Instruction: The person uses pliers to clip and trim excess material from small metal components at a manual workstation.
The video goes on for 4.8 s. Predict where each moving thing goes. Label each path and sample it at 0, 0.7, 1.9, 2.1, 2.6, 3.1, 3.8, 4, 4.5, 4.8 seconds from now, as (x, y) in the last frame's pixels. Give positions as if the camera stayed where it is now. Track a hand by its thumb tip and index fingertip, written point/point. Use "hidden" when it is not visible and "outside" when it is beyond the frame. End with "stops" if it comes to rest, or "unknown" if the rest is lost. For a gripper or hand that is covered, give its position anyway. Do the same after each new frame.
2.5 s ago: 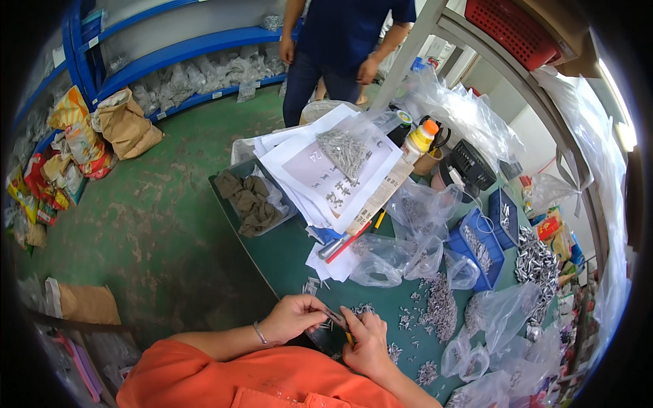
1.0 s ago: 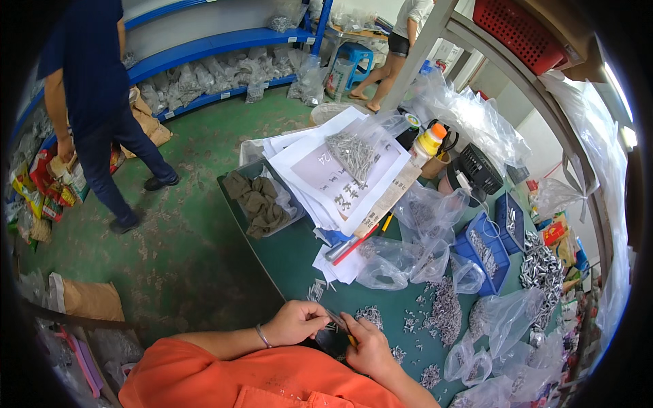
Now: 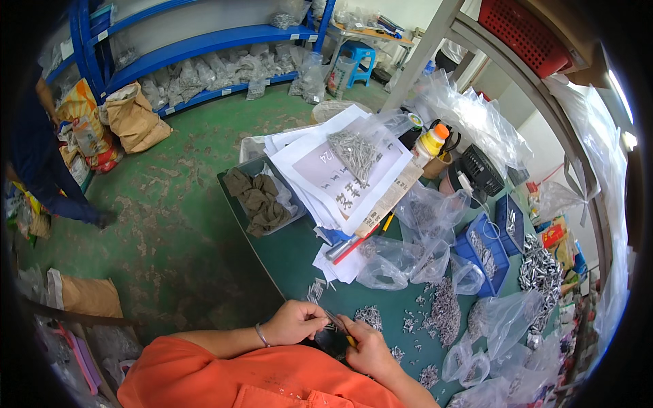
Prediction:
right hand: (351, 346)/(341, 317) (350, 349)/(336, 319) (344, 355)/(330, 326) (344, 358)/(327, 330) (346, 350)/(340, 317) (345, 346)/(342, 323) (347, 353)/(343, 331) (354, 352)/(349, 326) stops

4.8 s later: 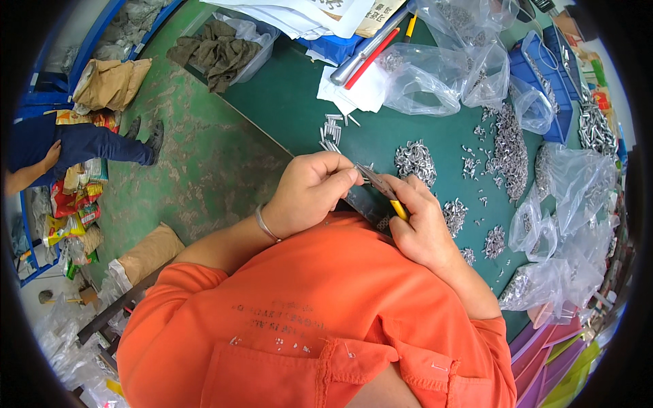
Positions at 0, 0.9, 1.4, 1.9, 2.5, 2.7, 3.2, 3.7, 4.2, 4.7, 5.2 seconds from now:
yellow-handled needle-nose pliers: (392, 197) (388, 198) (388, 199) (390, 198) (392, 197) (418, 174) (407, 181) (564, 126) (488, 176) (450, 180) (431, 173)
small silver metal pin: (358, 168) (356, 171) (358, 170) (356, 169) (361, 167) (371, 177) (381, 188) hidden hidden hidden hidden
left hand: (351, 172)/(358, 182) (350, 174)/(356, 184) (351, 174)/(356, 184) (349, 173)/(354, 184) (350, 175)/(356, 188) (359, 180)/(359, 191) (373, 190)/(378, 190) (329, 152)/(334, 148) (336, 156)/(339, 147) (350, 158)/(342, 151) (356, 150)/(352, 144)
right hand: (401, 216)/(386, 180) (398, 214)/(383, 183) (396, 218)/(378, 189) (398, 212)/(384, 180) (397, 221)/(374, 205) (390, 189)/(390, 179) (398, 190)/(406, 179) (574, 113)/(571, 109) (464, 179)/(465, 167) (428, 188)/(426, 180) (412, 184)/(409, 176)

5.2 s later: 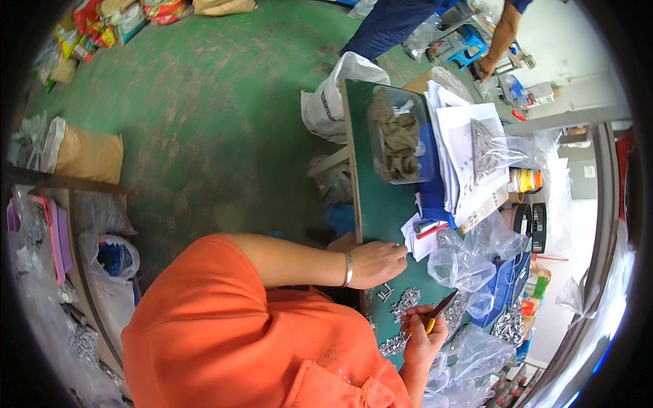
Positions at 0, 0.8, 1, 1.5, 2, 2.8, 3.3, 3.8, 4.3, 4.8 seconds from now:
yellow-handled needle-nose pliers: (433, 315) (423, 311) (417, 304) (426, 297) (410, 302) (398, 311) (408, 317) (409, 316) (399, 309) (390, 308)
small silver metal pin: hidden (403, 257) (404, 261) (400, 291) (393, 286) (396, 288) (387, 291) (387, 285) (387, 285) hidden
small silver metal pin: hidden hidden hidden hidden (389, 249) (389, 249) (389, 249) (388, 253) (387, 257) (397, 281)
left hand: (390, 273)/(390, 267) (390, 271)/(395, 269) (393, 275)/(397, 273) (397, 289)/(401, 287) (388, 284)/(390, 282) (394, 283)/(394, 283) (384, 287)/(389, 286) (380, 251)/(387, 248) (382, 254)/(385, 253) (394, 280)/(394, 278)
right hand: (416, 315)/(419, 310) (405, 314)/(410, 307) (400, 306)/(405, 300) (403, 295)/(412, 291) (394, 303)/(402, 297) (393, 325)/(405, 297) (397, 329)/(411, 303) (398, 329)/(409, 303) (391, 323)/(398, 301) (386, 323)/(398, 294)

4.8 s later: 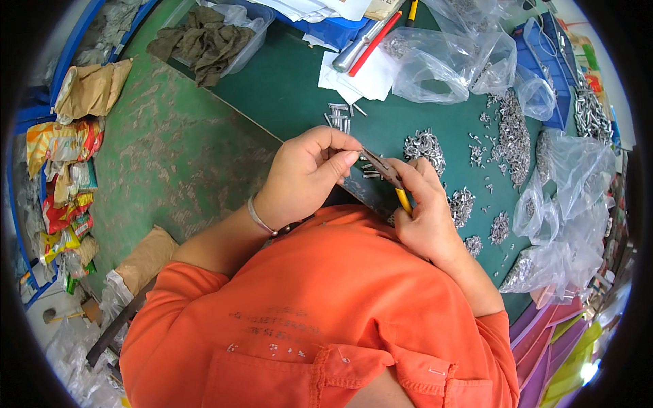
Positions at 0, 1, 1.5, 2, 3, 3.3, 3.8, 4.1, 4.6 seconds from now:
yellow-handled needle-nose pliers: (396, 185) (393, 194) (429, 179) (426, 176) (396, 160) (381, 157) (290, 121) (206, 124) (183, 116)
left hand: (354, 155)/(358, 150) (351, 165)/(356, 162) (358, 157)/(358, 154) (357, 155)/(357, 145) (373, 129)/(366, 125) (381, 134)/(373, 122) (380, 130)/(385, 116) (378, 128)/(378, 115) (384, 125)/(373, 127)
right hand: (407, 205)/(390, 162) (405, 215)/(378, 179) (436, 204)/(423, 162) (432, 202)/(420, 162) (404, 194)/(376, 153) (392, 190)/(363, 151) (308, 167)/(277, 116) (218, 156)/(210, 126) (190, 134)/(184, 119)

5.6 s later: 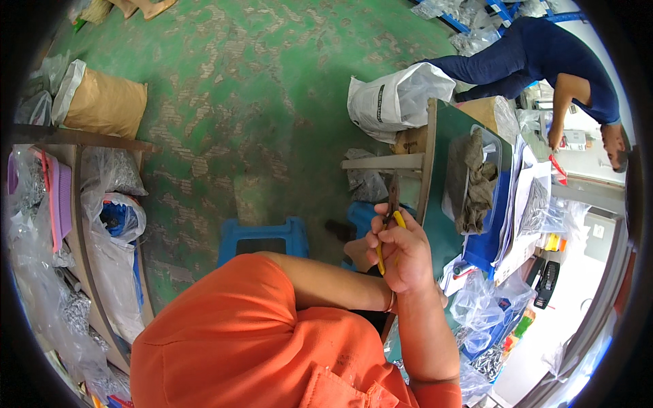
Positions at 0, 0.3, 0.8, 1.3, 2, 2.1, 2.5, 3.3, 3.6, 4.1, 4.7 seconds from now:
yellow-handled needle-nose pliers: (392, 214) (393, 212) (410, 196) (393, 196) (387, 195) (385, 200) (442, 298) (434, 351) (436, 347) stops
left hand: (436, 316)/(422, 306) (439, 313)/(425, 307) (441, 305)/(426, 304) (429, 299)/(414, 294) (434, 303)/(416, 293) (432, 306)/(416, 296) (414, 291)/(409, 285) (417, 288)/(424, 286) (420, 286)/(421, 284) (416, 287)/(417, 281) (411, 292)/(415, 288)
right hand: (386, 234)/(380, 209) (387, 233)/(382, 207) (403, 209)/(398, 186) (383, 209)/(380, 189) (375, 211)/(369, 194) (373, 220)/(367, 200) (420, 329)/(430, 292) (417, 359)/(432, 343) (419, 356)/(431, 342) (426, 351)/(438, 338) (428, 350)/(437, 338)

